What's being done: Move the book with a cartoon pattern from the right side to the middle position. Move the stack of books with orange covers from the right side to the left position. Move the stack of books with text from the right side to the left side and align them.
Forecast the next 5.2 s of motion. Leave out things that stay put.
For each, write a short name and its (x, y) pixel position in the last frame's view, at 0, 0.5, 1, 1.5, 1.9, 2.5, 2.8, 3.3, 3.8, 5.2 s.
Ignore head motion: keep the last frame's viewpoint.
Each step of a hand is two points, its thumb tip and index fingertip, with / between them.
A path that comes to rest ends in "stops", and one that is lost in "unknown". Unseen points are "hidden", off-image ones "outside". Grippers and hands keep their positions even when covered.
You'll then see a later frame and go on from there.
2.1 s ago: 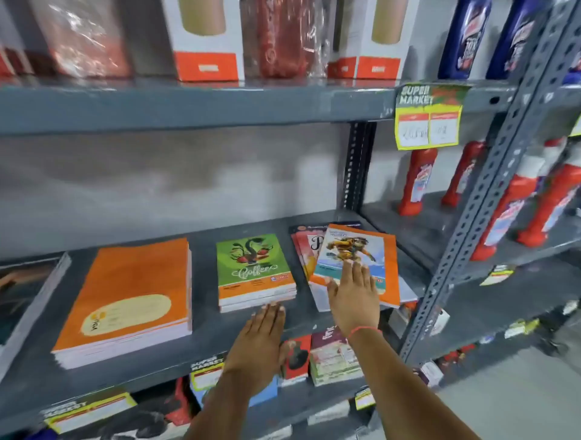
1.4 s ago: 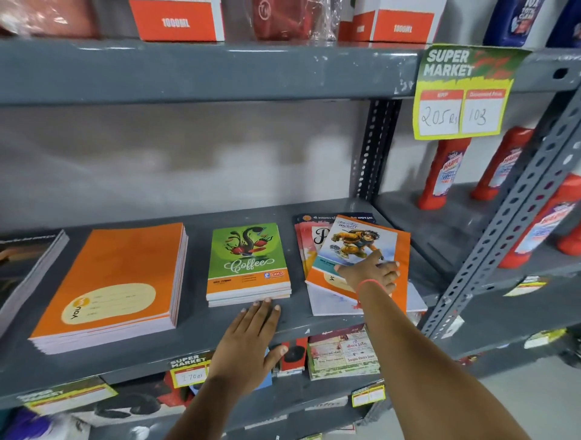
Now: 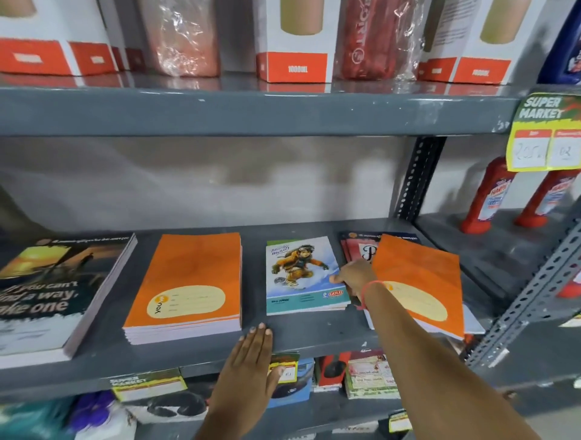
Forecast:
thin bunch of orange notebooks: (418, 281) (416, 275) (421, 279) (368, 242) (211, 264) (188, 283) stops
"Present is a gift" notebooks: (363, 251) (363, 251) (363, 251) (363, 251) (363, 251) (363, 251) (363, 251) (394, 282) (390, 281) (99, 267)
left hand: (279, 358)/(265, 345) (360, 313)/(361, 291) (367, 288)/(359, 280) (328, 255)/(325, 262) (166, 292)/(156, 306) (140, 322)/(118, 319) (264, 280)/(262, 281) (397, 309)/(384, 295) (395, 309)/(378, 296) outside
right hand: (330, 279)/(334, 280) (432, 297)/(439, 286) (449, 324)/(465, 323) (402, 276)/(416, 274) (253, 292)/(259, 294) (227, 310)/(244, 310) (343, 270)/(341, 272) (471, 321)/(472, 316) (474, 321)/(488, 326) (54, 321)/(51, 316)

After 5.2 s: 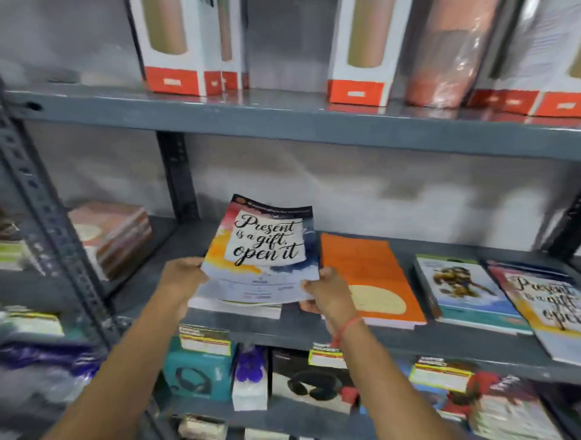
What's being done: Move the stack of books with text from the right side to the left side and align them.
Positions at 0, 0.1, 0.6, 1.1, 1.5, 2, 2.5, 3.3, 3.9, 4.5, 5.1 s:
"Present is a gift" notebooks: (263, 250) (253, 254) (252, 272) (239, 250) (239, 250) (239, 250) (239, 250) (239, 250) hidden hidden hidden
"Present is a gift" notebooks: (547, 304) (547, 304) (547, 304) (547, 304) (547, 304) (553, 316) (578, 320) (285, 246) (252, 270) (246, 274) (245, 273)
left hand: (205, 278)/(212, 261) (191, 281)/(198, 265) (184, 291)/(193, 293) (327, 260)/(320, 264) outside (568, 342)/(554, 337) (576, 327)/outside (226, 267)/(236, 263) (183, 294)/(205, 285) (188, 247)/(207, 258) (191, 252)/(201, 252)
right hand: (302, 284)/(308, 279) (284, 285)/(290, 280) (268, 303)/(282, 309) (400, 260)/(399, 274) outside outside outside (327, 281)/(333, 271) (267, 302)/(282, 297) (270, 250)/(275, 260) (280, 253)/(270, 258)

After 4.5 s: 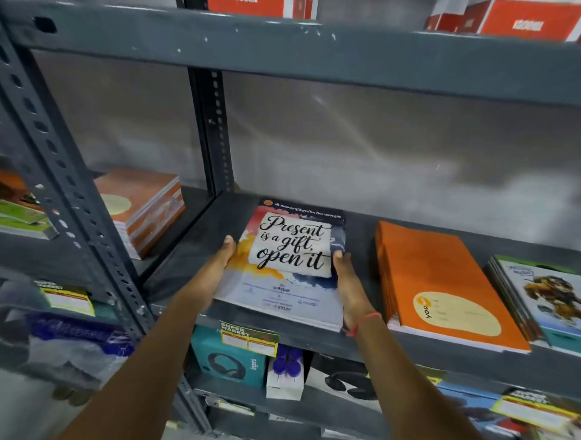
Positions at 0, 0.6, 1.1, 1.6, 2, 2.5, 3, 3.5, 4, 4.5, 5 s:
"Present is a gift" notebooks: (289, 261) (288, 260) (290, 259) (288, 258) (288, 256) (289, 256) (293, 253) (292, 249) (293, 247) (294, 247) (283, 245)
left hand: (232, 232)/(252, 244) (237, 239)/(245, 237) (242, 226)/(256, 234) (210, 258)/(229, 253) (231, 280)/(225, 252) (226, 311)/(223, 265) (227, 298)/(226, 272) (228, 290)/(223, 264) (227, 288)/(225, 268) (226, 286)/(222, 272) (355, 327)/(362, 292)
right hand: (331, 243)/(328, 251) (340, 245)/(322, 248) (343, 243)/(321, 250) (352, 271)/(339, 269) (337, 288)/(346, 271) (319, 320)/(340, 285) (324, 316)/(339, 286) (325, 313)/(341, 285) (326, 310)/(340, 287) (326, 310)/(340, 289) (455, 335)/(460, 329)

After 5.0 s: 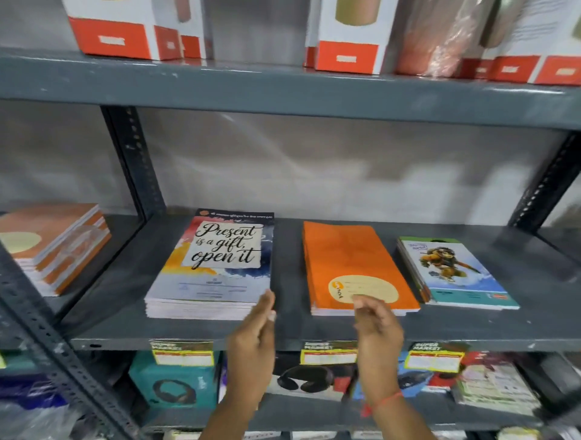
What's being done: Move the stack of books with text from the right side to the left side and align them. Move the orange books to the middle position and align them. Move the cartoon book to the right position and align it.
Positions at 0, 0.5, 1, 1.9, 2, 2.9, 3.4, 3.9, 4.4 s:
cartoon snowboarder notebook: (454, 271) (454, 271) (454, 271) (454, 271) (454, 271) (454, 271) (442, 273) (440, 270) (441, 268)
left hand: (270, 317)/(269, 283) (325, 289)/(313, 276) (323, 311)/(312, 290) (318, 301)/(306, 289) (318, 302)/(306, 288) (459, 299)/(432, 274) (450, 290)/(425, 273) (445, 301)/(426, 279) (442, 297)/(423, 283)
right hand: (351, 306)/(347, 299) (406, 293)/(403, 277) (405, 303)/(403, 281) (401, 304)/(401, 285) (401, 305)/(402, 285) (530, 286)/(527, 277) (498, 294)/(489, 269) (502, 308)/(493, 280) (504, 302)/(496, 281)

